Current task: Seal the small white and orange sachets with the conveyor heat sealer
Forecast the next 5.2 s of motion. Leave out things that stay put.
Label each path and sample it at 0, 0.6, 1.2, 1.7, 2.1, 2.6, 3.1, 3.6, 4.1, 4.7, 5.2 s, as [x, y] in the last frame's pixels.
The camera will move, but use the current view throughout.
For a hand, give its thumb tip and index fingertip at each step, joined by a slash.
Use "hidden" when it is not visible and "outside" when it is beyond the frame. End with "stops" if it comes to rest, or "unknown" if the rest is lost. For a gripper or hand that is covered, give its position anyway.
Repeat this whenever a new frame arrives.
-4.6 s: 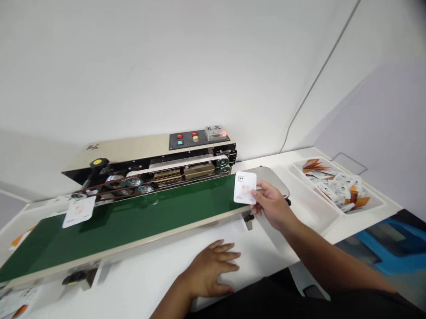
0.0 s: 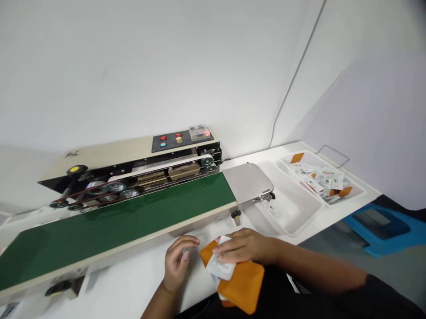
bunch of white and orange sachets: [230, 273] [211, 254] [211, 248] [207, 252] stops
white sachet: hidden hidden [215, 242] [216, 253] [205, 244] [229, 179] [219, 169] [15, 238] stops
orange sachet: hidden hidden hidden hidden hidden hidden hidden [197, 259] [198, 265] [209, 242] [207, 238]
left hand: [189, 252]/[198, 248] [218, 298]/[226, 265] [207, 258]/[214, 252] [206, 268]/[211, 245] [200, 247]/[202, 246] [202, 252]/[205, 245] [203, 253]/[206, 247] [193, 249]/[198, 249] [185, 248]/[192, 249] [200, 250]/[202, 235] [197, 245]/[197, 229]
right hand: [232, 267]/[219, 261] [214, 252]/[203, 239] [220, 254]/[207, 241] [222, 244]/[217, 244] [211, 251]/[207, 236] [232, 181]/[231, 183] [223, 170]/[221, 169] [220, 244]/[211, 246] [204, 275]/[195, 272] [207, 238]/[204, 236] [213, 230]/[212, 232]

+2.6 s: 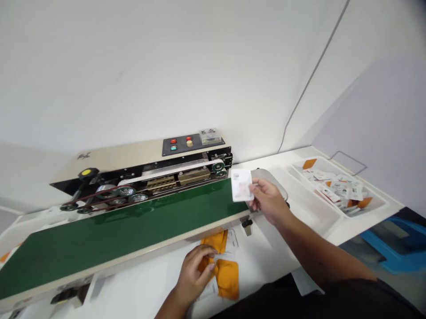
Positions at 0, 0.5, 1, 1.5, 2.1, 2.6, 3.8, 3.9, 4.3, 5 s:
white sachet: [242, 185] [230, 174] [28, 242] [28, 242] [28, 242] [28, 242] [28, 242] [28, 242] hidden hidden
orange sachet: hidden hidden [208, 271] [207, 276] [220, 252] [217, 249] [236, 180] [236, 178] [222, 178] [20, 244]
left hand: [213, 264]/[216, 255] [214, 265]/[216, 258] [204, 260]/[209, 259] [196, 258]/[202, 259] [210, 261]/[213, 244] [208, 255]/[206, 236] [211, 262]/[214, 252] [211, 262]/[215, 254] [213, 261]/[216, 255] [234, 308]/[242, 284]
right hand: [246, 189]/[244, 190] [235, 176]/[232, 174] [234, 256]/[223, 258] [213, 288]/[204, 284] [218, 247]/[214, 246] [224, 240]/[223, 241] [245, 181]/[246, 178] [244, 179]/[244, 175] [233, 177]/[234, 174] [235, 250]/[229, 251]

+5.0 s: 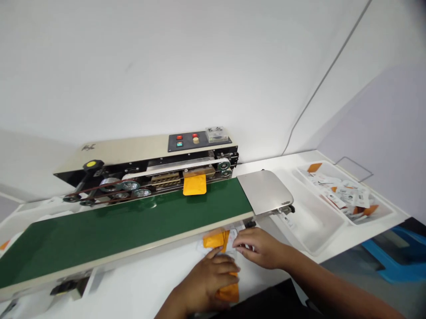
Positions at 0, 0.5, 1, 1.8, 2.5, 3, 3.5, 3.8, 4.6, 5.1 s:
orange sachet: [229, 287] [227, 259] [220, 251] [250, 185] [8, 242] stops
white sachet: hidden hidden hidden hidden hidden [206, 287] [209, 286] [214, 280] [220, 254] [238, 223]
left hand: [235, 309]/[243, 285] [216, 266]/[223, 264] [214, 257]/[215, 257] [209, 256]/[213, 253] [212, 258]/[215, 259] [194, 251]/[201, 255] [196, 254]/[204, 258] [196, 267]/[206, 256] [211, 257]/[216, 257] [211, 260]/[213, 246]
right hand: [238, 250]/[231, 252] [232, 271]/[219, 250] [225, 247]/[225, 251] [257, 189]/[252, 187] [242, 180]/[241, 170] [218, 290]/[199, 287] [214, 299]/[198, 287] [222, 293]/[203, 271] [228, 247]/[222, 249] [244, 220]/[241, 216]

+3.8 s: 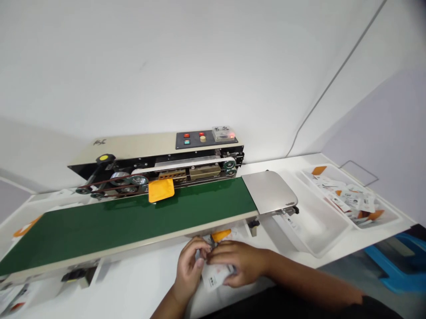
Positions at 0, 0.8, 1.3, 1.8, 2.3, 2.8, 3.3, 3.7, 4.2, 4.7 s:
white sachet: [217, 275] [224, 250] [243, 220] [249, 174] [227, 180] stops
orange sachet: [222, 235] [222, 235] [222, 235] [222, 235] [222, 235] [222, 235] [222, 235] [225, 239] [224, 248] [222, 245]
left hand: [201, 261]/[210, 252] [215, 252]/[220, 253] [215, 256]/[217, 242] [215, 255]/[219, 249] [219, 253]/[223, 251] [220, 252]/[224, 237] [222, 253]/[221, 232] [220, 252]/[224, 236] [219, 251]/[224, 247] [216, 249]/[221, 245]
right hand: [225, 289]/[207, 266] [232, 243]/[225, 246] [249, 217]/[246, 214] [257, 181]/[252, 176] [244, 185]/[242, 176] [238, 237]/[232, 232] [235, 245]/[227, 242] [234, 247]/[225, 245] [231, 247]/[223, 236] [230, 243]/[230, 249]

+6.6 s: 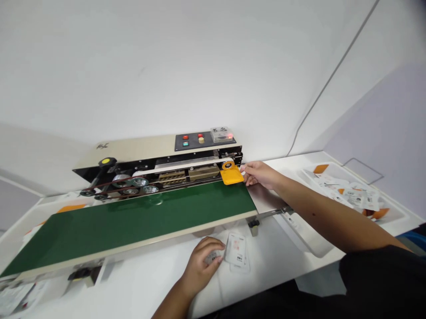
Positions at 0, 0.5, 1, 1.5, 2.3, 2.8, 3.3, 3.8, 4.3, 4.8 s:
orange sachet: [232, 176] [91, 205] [91, 205] [91, 205] [91, 205] [91, 205] [91, 205] hidden hidden hidden
white sachet: [236, 250] [236, 250] [234, 251] [239, 242] [233, 172] [71, 213] stops
white sachet: [241, 266] [241, 266] [241, 266] [241, 266] [241, 266] [241, 266] [237, 255] [238, 256] [237, 257] [248, 174]
left hand: [222, 257]/[225, 251] [231, 271]/[238, 253] [222, 254]/[229, 250] [221, 257]/[219, 261] [221, 257]/[221, 261] [226, 262]/[229, 249] [227, 261]/[232, 243] [226, 261]/[230, 256] [227, 266]/[229, 258] [218, 263]/[217, 242]
right hand: [239, 166]/[243, 172] [245, 243]/[240, 244] [234, 252]/[230, 252] [242, 242]/[245, 246] [239, 179]/[234, 171] [243, 231]/[231, 220] [241, 281]/[230, 255] [235, 258]/[228, 257] [236, 261]/[230, 258] [255, 177]/[251, 171]

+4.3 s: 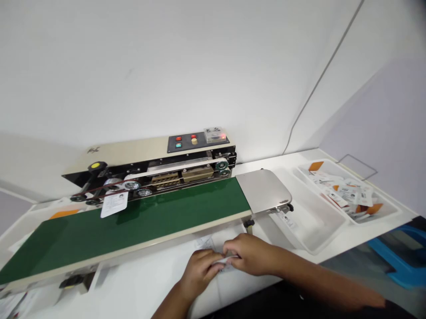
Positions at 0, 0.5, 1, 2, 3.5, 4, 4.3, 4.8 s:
white sachet: [227, 260] [238, 175] [25, 231] [25, 231] [25, 231] [25, 231] [25, 231] hidden
white sachet: hidden [208, 259] [208, 259] [215, 251] [215, 180] stops
white sachet: hidden hidden hidden hidden [200, 243] [204, 242] [205, 242] [208, 249]
left hand: [222, 267]/[225, 259] [213, 265]/[212, 244] [207, 265]/[207, 245] [217, 273]/[215, 250] [204, 259]/[208, 256] [198, 261]/[203, 255] [200, 262]/[206, 257] [205, 262]/[209, 259]
right hand: [231, 262]/[225, 259] [249, 177]/[245, 171] [233, 210]/[226, 206] [225, 251]/[217, 253] [232, 205]/[227, 205] [201, 268]/[196, 247] [204, 252]/[208, 249] [217, 266]/[206, 263]

